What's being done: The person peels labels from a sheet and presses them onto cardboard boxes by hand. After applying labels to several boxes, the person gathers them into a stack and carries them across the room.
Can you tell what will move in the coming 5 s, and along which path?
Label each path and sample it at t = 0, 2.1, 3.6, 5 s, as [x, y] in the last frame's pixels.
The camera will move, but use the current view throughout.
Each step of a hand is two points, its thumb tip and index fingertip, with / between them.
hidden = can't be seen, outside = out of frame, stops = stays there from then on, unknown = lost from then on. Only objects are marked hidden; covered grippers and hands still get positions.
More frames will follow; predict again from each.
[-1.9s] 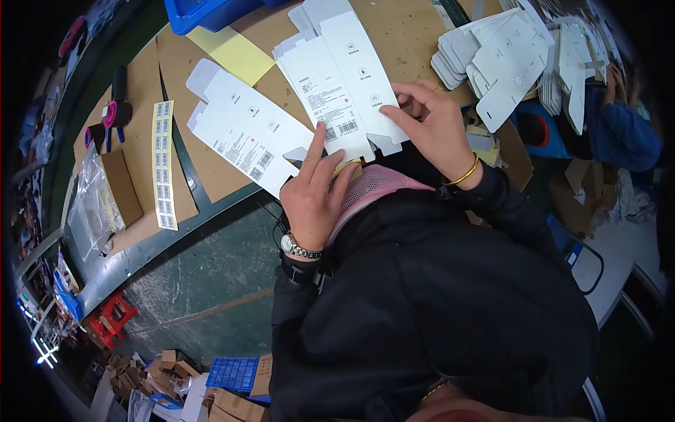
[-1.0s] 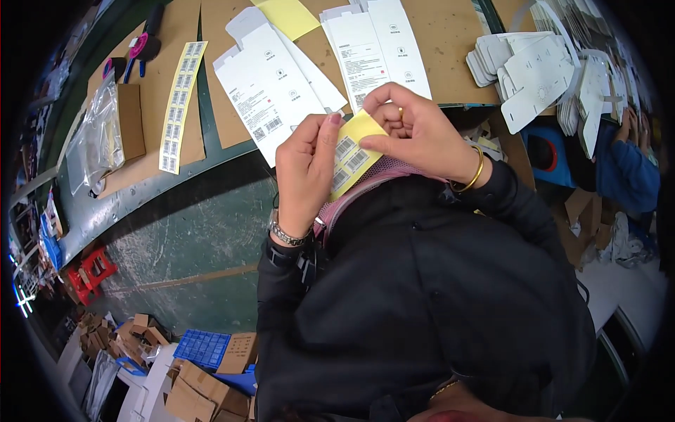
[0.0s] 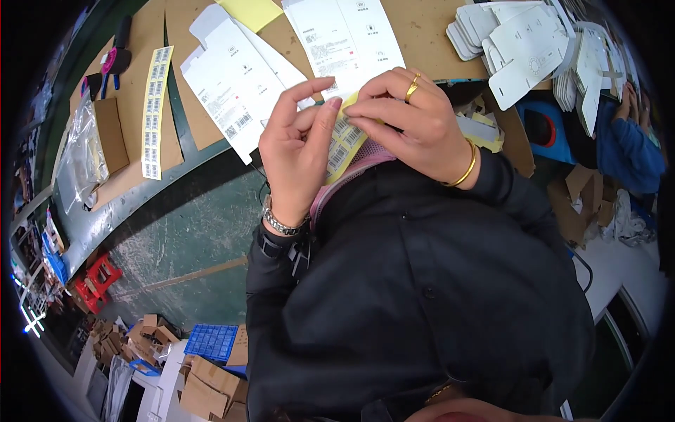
yellow barcode label sheet: [343, 142] hidden [357, 127] [359, 130]
small barcode label: [349, 118] [350, 80] stops
right hand: [364, 122]/[360, 108] [362, 77]/[367, 76] [362, 77]/[367, 77] [361, 77]/[362, 49]

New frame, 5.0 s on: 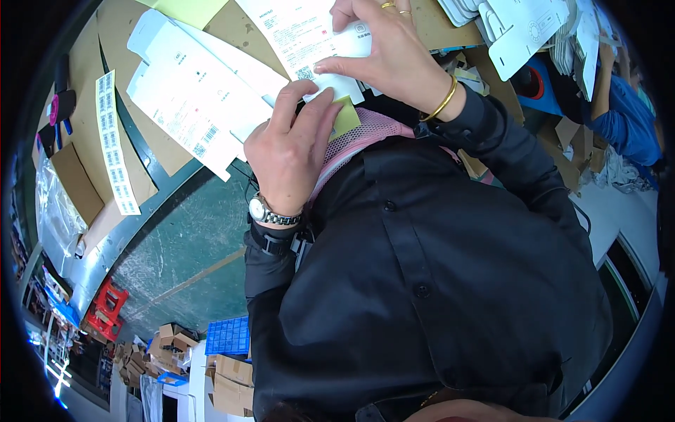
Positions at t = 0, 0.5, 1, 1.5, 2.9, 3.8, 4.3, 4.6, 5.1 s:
yellow barcode label sheet: [344, 118] [338, 117] [333, 117] [255, 160] [338, 145] [329, 131] [337, 108] stops
flat white cardboard box: [311, 37] [322, 26] [328, 24] [329, 18] [190, 86] stops
small barcode label: [322, 66] [204, 126] stops
small barcode label: hidden hidden hidden hidden [357, 138] [353, 119] [323, 58] stops
left hand: [333, 111]/[326, 98] [330, 105]/[324, 91] [323, 104]/[324, 85] [323, 107]/[322, 88] [334, 115]/[321, 92] [318, 109]/[307, 94] [328, 109]/[317, 96] stops
right hand: [337, 57]/[334, 24] [359, 30]/outside [362, 27]/[370, 7] [371, 7]/outside [376, 122]/[367, 104] [371, 110]/[369, 100] [332, 50]/[336, 43] [333, 54]/[337, 47] [334, 54]/[338, 49]

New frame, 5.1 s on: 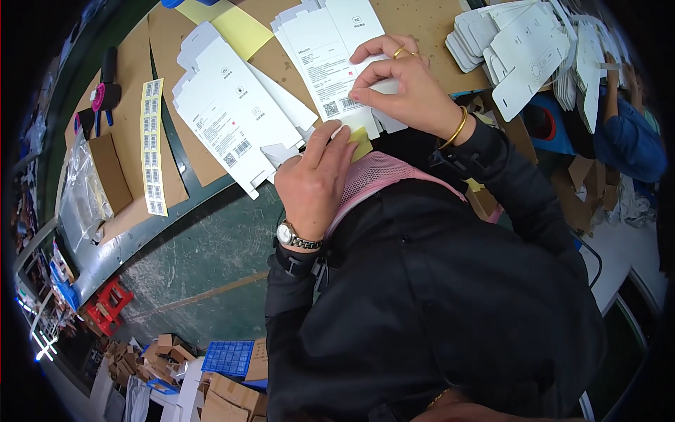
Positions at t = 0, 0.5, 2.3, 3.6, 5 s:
small barcode label: [349, 102] [349, 102] [349, 102] [348, 103] [239, 159]
right hand: [358, 97]/[362, 92] [358, 97]/[363, 94] [356, 98]/[360, 95] [355, 99]/[361, 96] [393, 90]/[398, 61]

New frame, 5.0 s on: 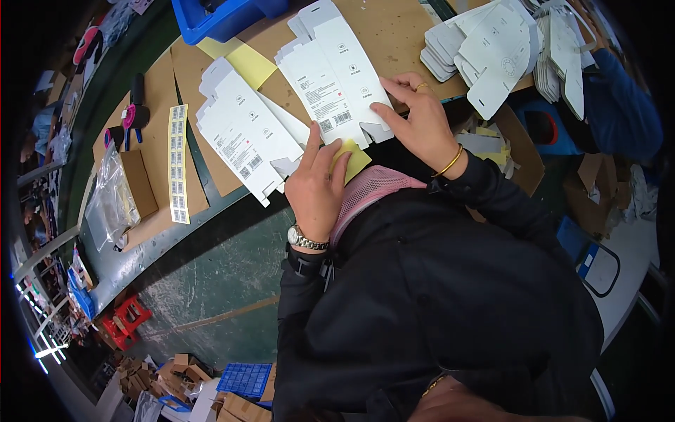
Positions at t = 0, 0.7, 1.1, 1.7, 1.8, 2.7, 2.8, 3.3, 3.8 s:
yellow barcode label sheet: [354, 160] [342, 191] [346, 177] [351, 174] [351, 176] [364, 163] stops
flat white cardboard box: [335, 80] [248, 132] stops
small barcode label: hidden hidden hidden [350, 158] [350, 158] [342, 113] stops
left hand: [347, 155]/[337, 146] [328, 172]/[326, 171] [322, 164]/[324, 158] [337, 152]/[343, 154] [339, 150]/[345, 153] [347, 154]/[341, 145] stops
right hand: [380, 106]/[382, 81] [328, 143]/[314, 123] [368, 149]/[357, 116] [365, 162]/[356, 147] [364, 162]/[356, 147] [353, 112]/[356, 107] [353, 114]/[356, 109] [351, 119]/[356, 115] [350, 120]/[357, 115]

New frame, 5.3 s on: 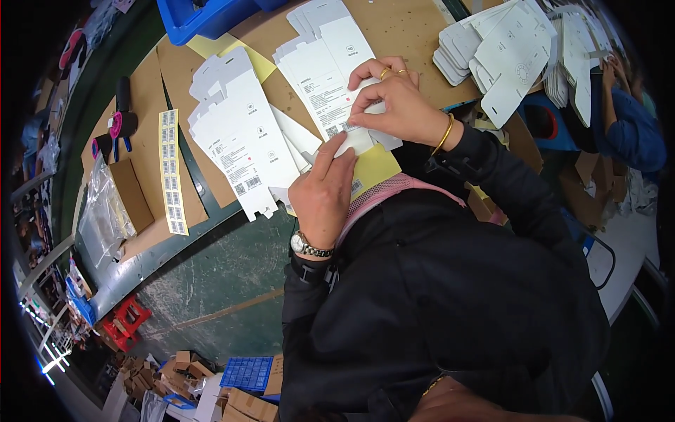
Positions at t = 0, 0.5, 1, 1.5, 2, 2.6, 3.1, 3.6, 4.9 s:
yellow barcode label sheet: [372, 170] [371, 170] [371, 174] [375, 195] [355, 215] [362, 183] [359, 186] [354, 195] [364, 175]
flat white cardboard box: [332, 80] [332, 80] [340, 78] [326, 65] [244, 132] stops
small barcode label: [349, 124] [348, 124] [257, 170] stops
small barcode label: hidden hidden hidden hidden hidden [371, 184] [371, 184] [368, 178] [348, 121]
left hand: [351, 162]/[350, 154] [349, 162]/[349, 154] [348, 162]/[344, 156] [375, 214]/[373, 207] [338, 195]/[333, 182] [352, 173]/[348, 160] [358, 175]/[349, 148] [357, 173]/[353, 148] [352, 159]/[349, 150]
right hand: [356, 124]/[362, 120] [352, 115]/[347, 79] [390, 107]/[394, 85] [394, 102]/[389, 85] [364, 184]/[346, 174] [388, 183]/[378, 173] [382, 180]/[373, 169] [379, 176]/[372, 165] [354, 117]/[359, 113]

